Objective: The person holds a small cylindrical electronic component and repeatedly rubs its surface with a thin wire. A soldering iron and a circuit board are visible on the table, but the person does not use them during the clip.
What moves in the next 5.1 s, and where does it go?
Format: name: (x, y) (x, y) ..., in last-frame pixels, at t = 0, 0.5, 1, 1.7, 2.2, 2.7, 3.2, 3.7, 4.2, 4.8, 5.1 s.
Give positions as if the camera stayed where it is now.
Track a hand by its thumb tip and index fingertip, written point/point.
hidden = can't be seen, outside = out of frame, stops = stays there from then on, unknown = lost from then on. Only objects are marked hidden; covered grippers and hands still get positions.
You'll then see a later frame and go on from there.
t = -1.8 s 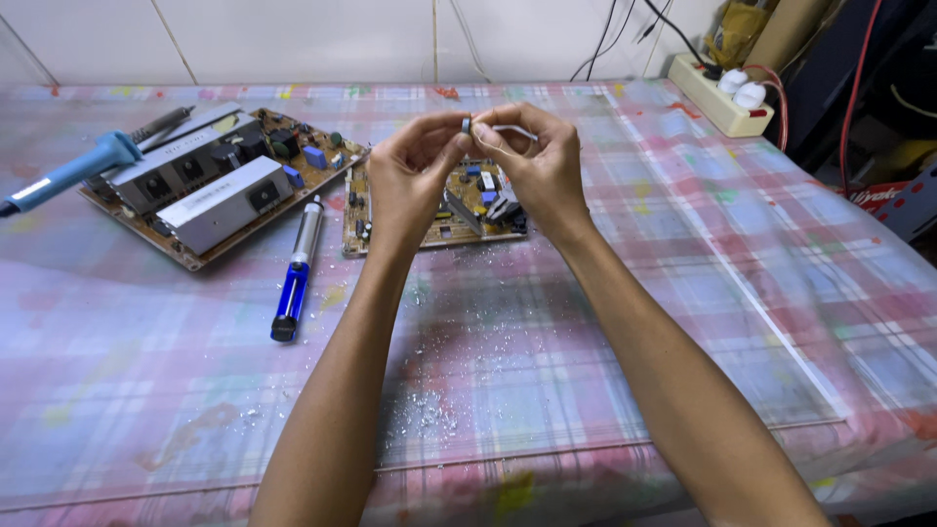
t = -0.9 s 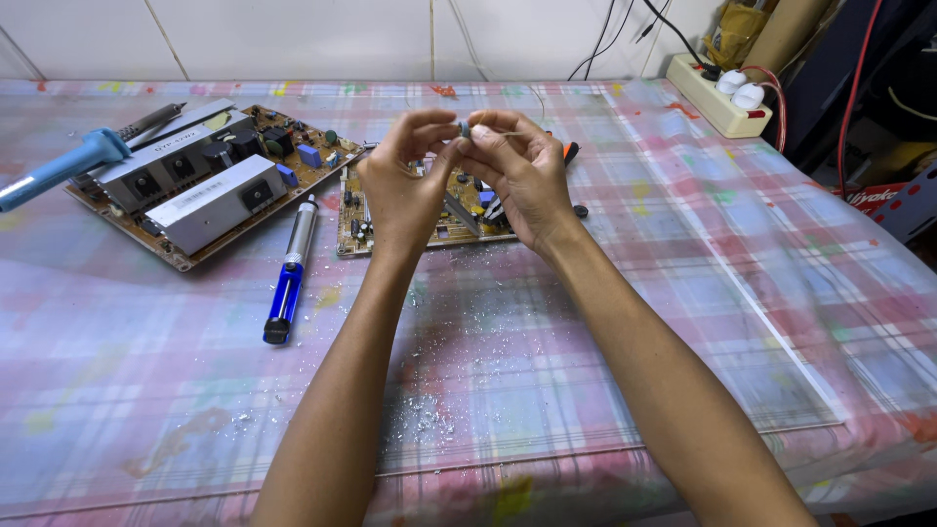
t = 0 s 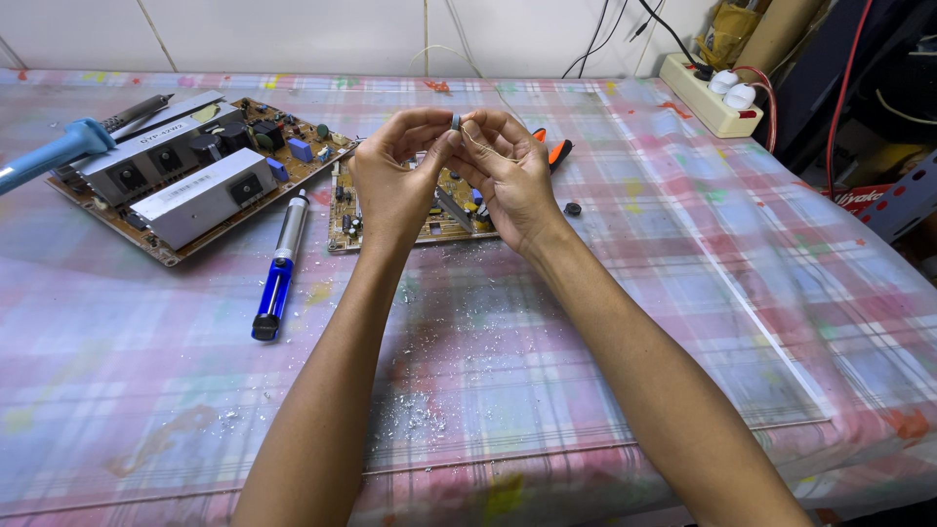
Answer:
small teal ring-shaped component: (455, 123) (460, 130) (463, 133) (452, 130) (478, 122) (466, 131) (451, 142) (458, 142) (443, 139) stops
thin copper wire: (495, 91) (493, 141) (481, 143) (473, 145) (467, 147) hidden hidden hidden (468, 141) (487, 151) (486, 150)
left hand: (461, 131)/(452, 110) (465, 136)/(457, 114) (458, 135)/(457, 125) (439, 123)/(448, 132) (394, 118)/(392, 117) (457, 137)/(458, 134) (443, 149)/(438, 149) (450, 143)/(453, 139) (433, 144)/(435, 146) stops
right hand: (467, 125)/(465, 119) (467, 126)/(468, 121) (470, 123)/(469, 115) (449, 138)/(457, 121) (478, 130)/(484, 93) (463, 145)/(472, 104) (449, 151)/(458, 106) (454, 155)/(460, 114) (444, 149)/(451, 105) stops

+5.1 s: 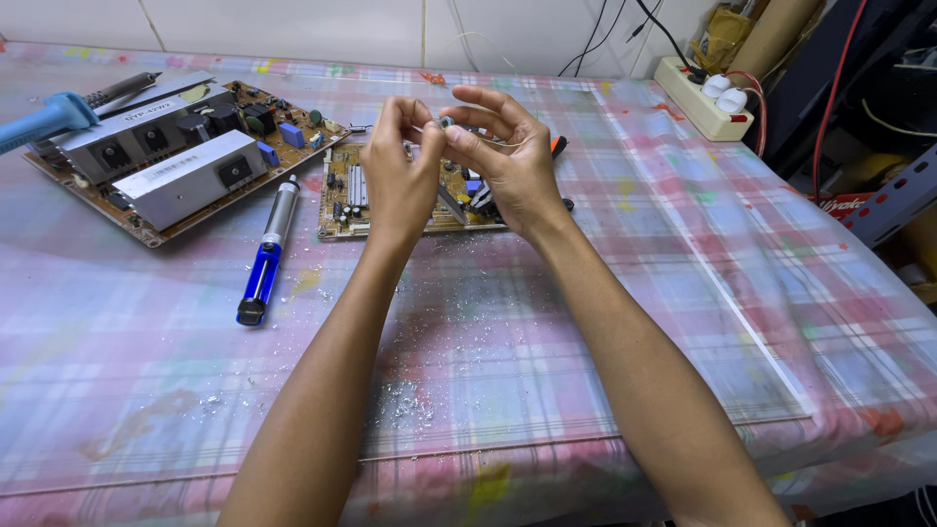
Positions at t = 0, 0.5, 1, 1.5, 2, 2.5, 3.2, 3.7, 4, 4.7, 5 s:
small teal ring-shaped component: (445, 122) (476, 119) (460, 121) (463, 121) (460, 121) (439, 116) (460, 124) (463, 129) (459, 124) (458, 133) (464, 138)
thin copper wire: (483, 139) (487, 104) (490, 68) (490, 107) hidden hidden hidden hidden (568, 97) hidden hidden
left hand: (431, 129)/(429, 130) (386, 114)/(383, 106) (449, 121)/(442, 121) (442, 107)/(413, 91) (463, 130)/(454, 117) (438, 125)/(438, 109) (465, 137)/(459, 123) (463, 137)/(456, 136) (452, 134)/(449, 129) (457, 140)/(457, 151) (464, 152)/(462, 153)
right hand: (447, 133)/(455, 93) (472, 129)/(480, 97) (465, 120)/(470, 107) (474, 119)/(479, 101) (470, 123)/(480, 84) (526, 91)/(543, 67) (463, 124)/(463, 121) (452, 144)/(457, 123) (462, 134)/(467, 131) (458, 142)/(459, 128) (463, 143)/(467, 128)

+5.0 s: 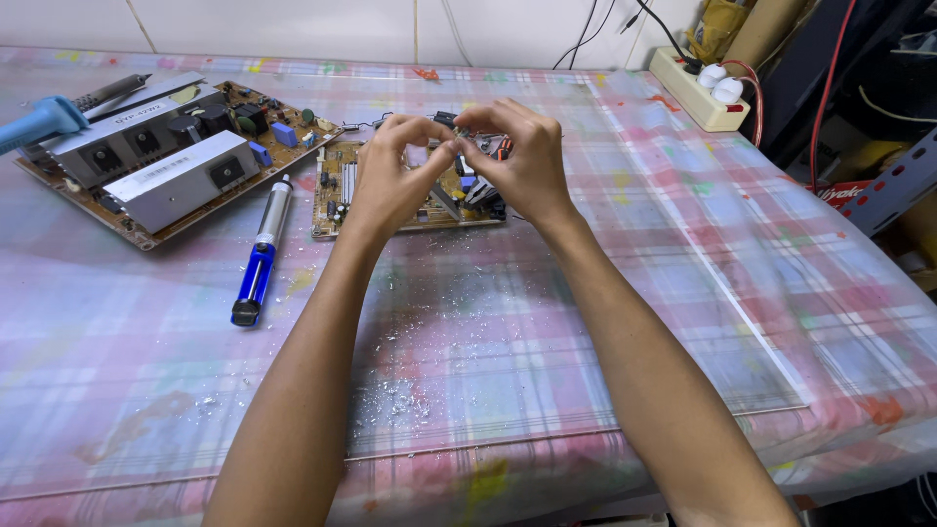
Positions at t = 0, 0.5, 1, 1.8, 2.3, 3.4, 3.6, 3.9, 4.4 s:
small teal ring-shaped component: (455, 133) (498, 118) (487, 97) (449, 123) (439, 114) stops
thin copper wire: hidden hidden (515, 103) (550, 153) (522, 132) (462, 114) (473, 132) (460, 117) (470, 108)
left hand: (456, 147)/(454, 148) (334, 70)/(363, 127) (425, 100)/(415, 127) (460, 126)/(453, 120) (450, 122)/(436, 100) (441, 132)/(445, 107) (441, 127)/(444, 104) (439, 128)/(450, 114) (443, 125)/(443, 113)
right hand: (454, 138)/(457, 123) (500, 124)/(499, 116) (479, 106)/(486, 91) (451, 128)/(462, 87) (453, 122)/(449, 105) (458, 123)/(450, 122) (451, 133)/(450, 133) (456, 129)/(458, 132) (455, 122)/(462, 131)

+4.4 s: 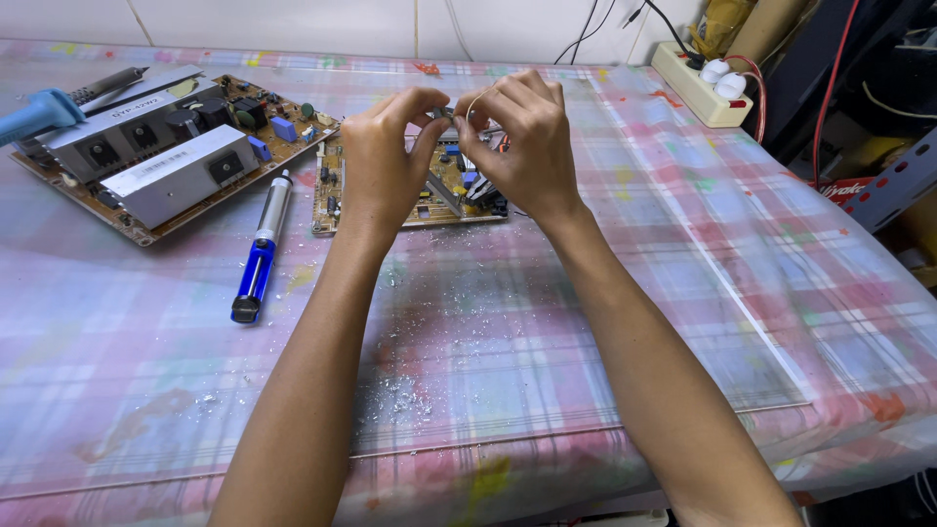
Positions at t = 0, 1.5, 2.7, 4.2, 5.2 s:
small teal ring-shaped component: (444, 113) (443, 110) (447, 114) (448, 112) (508, 79)
thin copper wire: (473, 102) hidden hidden (444, 143) (528, 94)
left hand: (445, 120)/(445, 107) (441, 116)/(443, 106) (445, 121)/(442, 111) (447, 121)/(440, 103) (418, 74)/(428, 95)
right hand: (458, 116)/(465, 125) (452, 116)/(454, 101) (461, 114)/(451, 108) (455, 121)/(449, 110) (503, 88)/(505, 65)

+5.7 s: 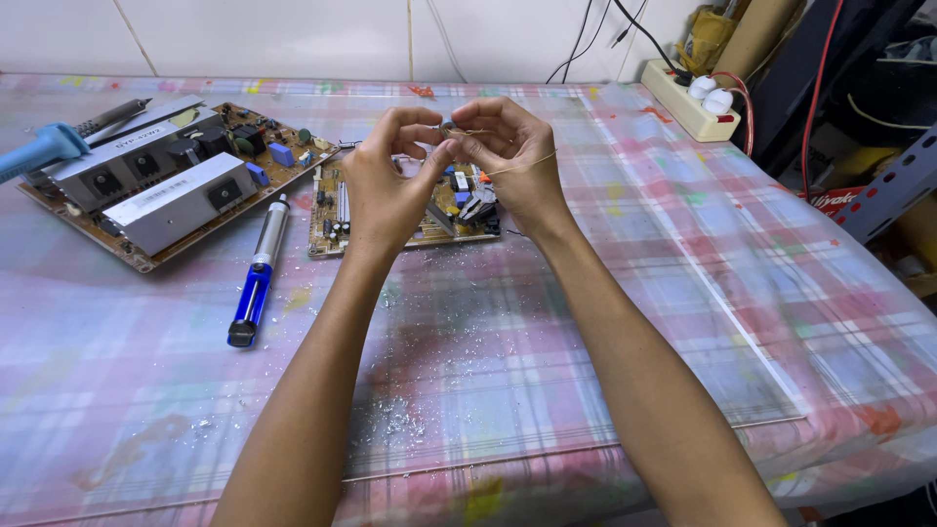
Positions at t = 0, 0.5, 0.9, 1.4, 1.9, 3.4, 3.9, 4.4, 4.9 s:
small teal ring-shaped component: (447, 126) (464, 119) (493, 102) (457, 119) (440, 129) (444, 135) (436, 134) (443, 134) (445, 135)
thin copper wire: (520, 165) (509, 172) (505, 157) (475, 116) (458, 119) (428, 154) hidden hidden hidden
left hand: (456, 141)/(439, 125) (439, 156)/(446, 141) (406, 173)/(423, 160) (436, 136)/(434, 121) (445, 140)/(442, 122) (448, 145)/(443, 135) (442, 140)/(429, 134) (449, 143)/(443, 131) (446, 140)/(446, 128)
right hand: (448, 140)/(457, 120) (471, 120)/(465, 107) (496, 105)/(495, 87) (459, 122)/(461, 100) (446, 137)/(455, 126) (453, 124)/(465, 107) (444, 137)/(447, 131) (452, 128)/(460, 133) (453, 123)/(456, 129)

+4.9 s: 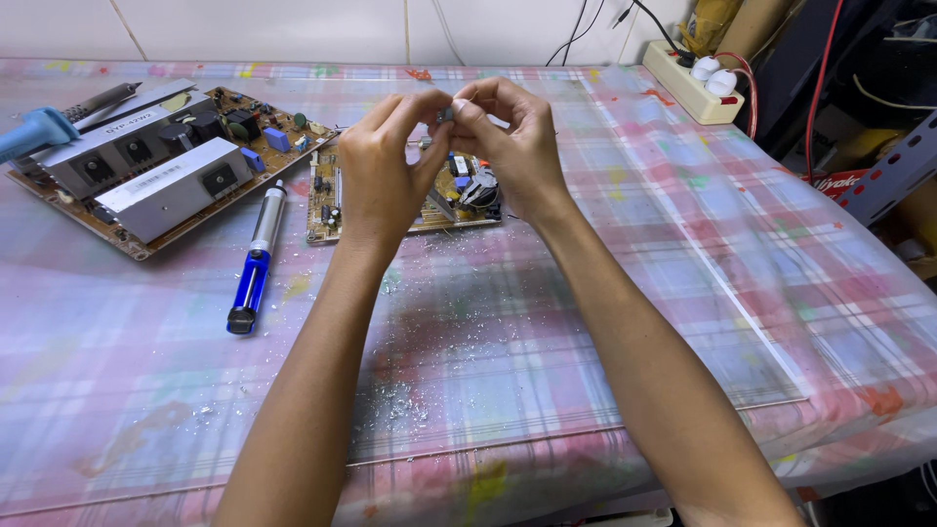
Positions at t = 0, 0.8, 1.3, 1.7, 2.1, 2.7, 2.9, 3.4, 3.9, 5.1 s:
left hand: (447, 119)/(447, 107) (447, 116)/(450, 101) (451, 120)/(455, 101) (449, 115)/(447, 99) (440, 105)/(440, 96) (443, 112)/(443, 96) (449, 115)/(450, 98) (440, 110)/(433, 93) (445, 118)/(438, 102) (428, 106)/(434, 105)

